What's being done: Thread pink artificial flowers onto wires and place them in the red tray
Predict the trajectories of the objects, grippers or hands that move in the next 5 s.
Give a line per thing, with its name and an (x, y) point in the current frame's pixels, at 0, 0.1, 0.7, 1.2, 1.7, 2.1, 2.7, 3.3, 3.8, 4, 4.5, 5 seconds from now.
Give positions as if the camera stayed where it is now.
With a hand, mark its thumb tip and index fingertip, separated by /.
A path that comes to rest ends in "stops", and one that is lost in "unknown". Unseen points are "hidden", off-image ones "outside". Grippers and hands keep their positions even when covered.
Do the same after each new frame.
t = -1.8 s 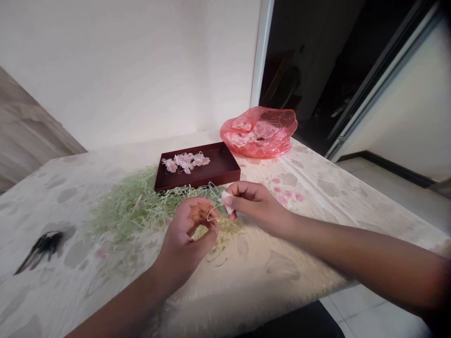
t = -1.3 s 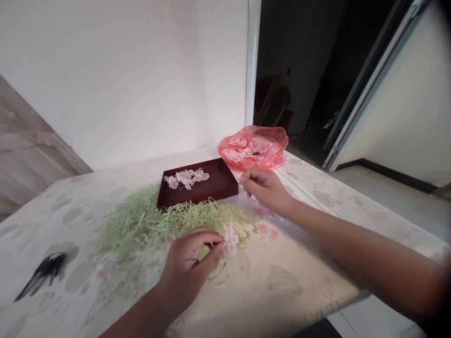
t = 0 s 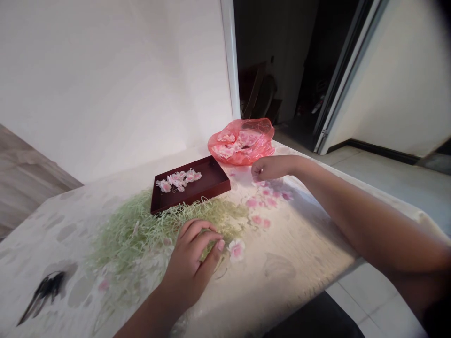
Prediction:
pink artificial flower: hidden (265, 183) (222, 192) (213, 219) (212, 223) (209, 228) (208, 226) (204, 222) (203, 222) (203, 222) (205, 224) (206, 226)
left hand: (218, 243)/(223, 241) (217, 242)/(222, 240) (209, 235)/(208, 216) (208, 230)/(210, 227) (206, 230)/(211, 225) (210, 229)/(210, 223) (212, 229)/(205, 219) (206, 224)/(199, 214) (206, 223)/(198, 216) stops
right hand: (258, 181)/(261, 181) (263, 183)/(266, 180) (228, 190)/(228, 193) (213, 214)/(214, 215) (210, 222)/(217, 223) (210, 227)/(210, 227) (211, 229)/(211, 222) (234, 207)/(232, 207) (231, 205)/(228, 207) (228, 203)/(225, 205) (221, 216)/(221, 218) (226, 213)/(227, 214)

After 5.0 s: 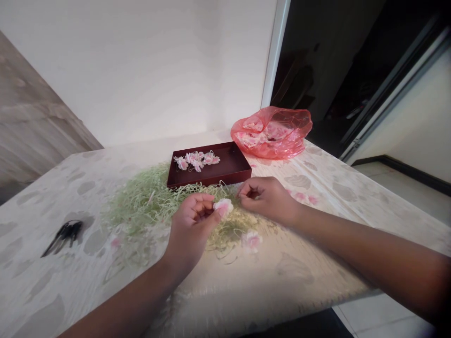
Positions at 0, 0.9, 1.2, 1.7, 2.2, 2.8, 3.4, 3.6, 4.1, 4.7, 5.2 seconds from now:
pink artificial flower: (252, 241) (252, 241) (252, 241) (252, 241) (252, 241) (252, 241) (251, 232) (241, 240) (227, 234) (219, 246) (224, 244)
pink artificial flower: (223, 207) (227, 208) (228, 208) (230, 209) (230, 211) (230, 206) (240, 202) (241, 205) (240, 207) (241, 206) (233, 208)
left hand: (224, 206)/(215, 200) (232, 212)/(218, 199) (231, 213)/(218, 200) (230, 214)/(217, 210) (227, 216)/(229, 215) (230, 213)/(229, 208) (242, 237)/(246, 241) (230, 217)/(230, 216) (223, 204)/(220, 207) (232, 214)/(230, 219) (233, 219)/(232, 227)
right hand: (244, 200)/(245, 201) (233, 214)/(237, 215) (237, 213)/(241, 218) (237, 218)/(241, 219) (233, 214)/(234, 216) (230, 217)/(231, 214) (235, 199)/(243, 208) (233, 203)/(243, 210) (233, 203)/(239, 211) (235, 207)/(244, 213) (230, 211)/(237, 217)

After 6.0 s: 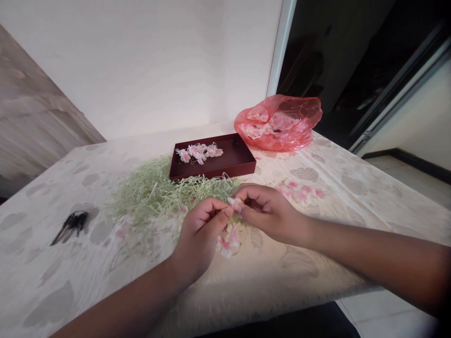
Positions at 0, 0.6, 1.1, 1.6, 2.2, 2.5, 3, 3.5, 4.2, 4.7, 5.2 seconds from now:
pink artificial flower: (228, 243) (230, 199) (245, 142) (244, 143) (226, 158) stops
thin green wire stem: (231, 214) (237, 190) (244, 151) (245, 151) hidden hidden hidden hidden hidden hidden hidden
pink artificial flower: (235, 204) (248, 182) (239, 153) stops
pink artificial flower: hidden hidden hidden hidden (282, 188) (283, 187) (257, 176) (230, 191) (230, 199) (219, 193) (217, 196)
left hand: (231, 209)/(230, 220) (225, 205)/(225, 197) (218, 202)/(219, 206) (223, 205)/(223, 207) (227, 211)/(229, 215) (229, 214)/(232, 217) (225, 206)/(220, 190) (220, 195)/(219, 203) (228, 201)/(226, 204) (220, 194)/(215, 197) (223, 197)/(211, 198)
right hand: (235, 207)/(241, 215) (245, 181)/(254, 190) (256, 155)/(250, 155) (264, 159)/(259, 150) (264, 152)/(259, 153) (279, 191)/(278, 186) (254, 180)/(255, 177) (237, 186)/(235, 182) (235, 201)/(229, 190) (248, 185)/(242, 182) (248, 194)/(241, 191)

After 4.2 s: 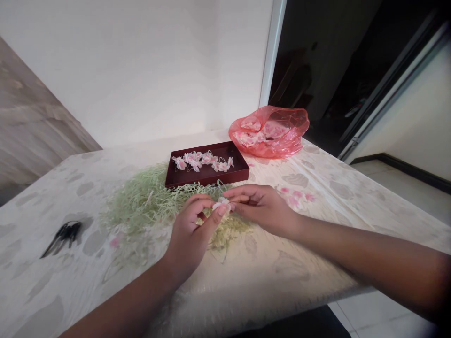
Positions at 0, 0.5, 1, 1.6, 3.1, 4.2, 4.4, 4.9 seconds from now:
pink artificial flower: (222, 207) (212, 201) (210, 204) (209, 203) (213, 211) (222, 208) stops
left hand: (222, 208)/(221, 211) (215, 201)/(210, 204) (217, 204)/(206, 205) (216, 203)/(206, 196) (227, 212)/(212, 201) (227, 215)/(217, 206) (221, 212)/(215, 203) (225, 210)/(223, 213)
right hand: (228, 208)/(224, 197) (241, 192)/(236, 189) (242, 200)/(235, 197) (241, 193)/(241, 194) (226, 214)/(225, 213) (227, 212)/(228, 212) (227, 210)/(231, 210) (227, 210)/(227, 210)

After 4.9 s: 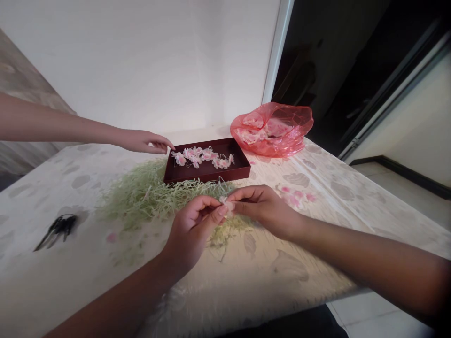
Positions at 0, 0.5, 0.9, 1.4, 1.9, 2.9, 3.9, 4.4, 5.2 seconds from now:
pink artificial flower: (227, 205) (234, 188) (233, 186) (226, 196) (224, 211) (224, 198) (222, 205) (220, 208) (230, 196)
thin green wire stem: hidden hidden hidden hidden (216, 217) (223, 215) (221, 224) (222, 227) (223, 206)
left hand: (225, 207)/(223, 211) (221, 209)/(221, 209) (224, 218)/(226, 213) (217, 201)/(217, 196) (222, 205)/(219, 202) (222, 202)/(222, 214) (225, 207)/(219, 222) (228, 211)/(222, 228) (225, 208)/(224, 209)
right hand: (227, 207)/(227, 207) (232, 192)/(234, 192) (232, 189)/(233, 188) (233, 205)/(229, 203) (233, 221)/(227, 220) (223, 205)/(227, 207) (226, 208)/(228, 216) (221, 211)/(223, 220) (226, 204)/(228, 206)

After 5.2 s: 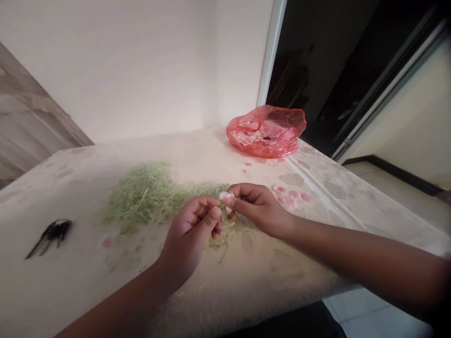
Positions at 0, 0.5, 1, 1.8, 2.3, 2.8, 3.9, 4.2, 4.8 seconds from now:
pink artificial flower: (227, 198) (233, 194) (257, 244) (249, 242) stops
thin green wire stem: (221, 207) (223, 200) (246, 242) hidden hidden hidden hidden hidden hidden
pink artificial flower: hidden hidden hidden hidden (258, 176) hidden (225, 209) (226, 208) (216, 200)
left hand: (223, 209)/(222, 210) (221, 212)/(222, 206) (241, 243)/(249, 242) (232, 243)/(244, 240) (232, 234)/(240, 232) (231, 234)/(240, 232) (221, 208)/(223, 209) (219, 207)/(223, 208) (216, 202)/(213, 206)
right hand: (224, 205)/(226, 208) (230, 193)/(233, 201) (266, 191)/(264, 186) (267, 192)/(257, 183) (258, 184)/(262, 185) unknown

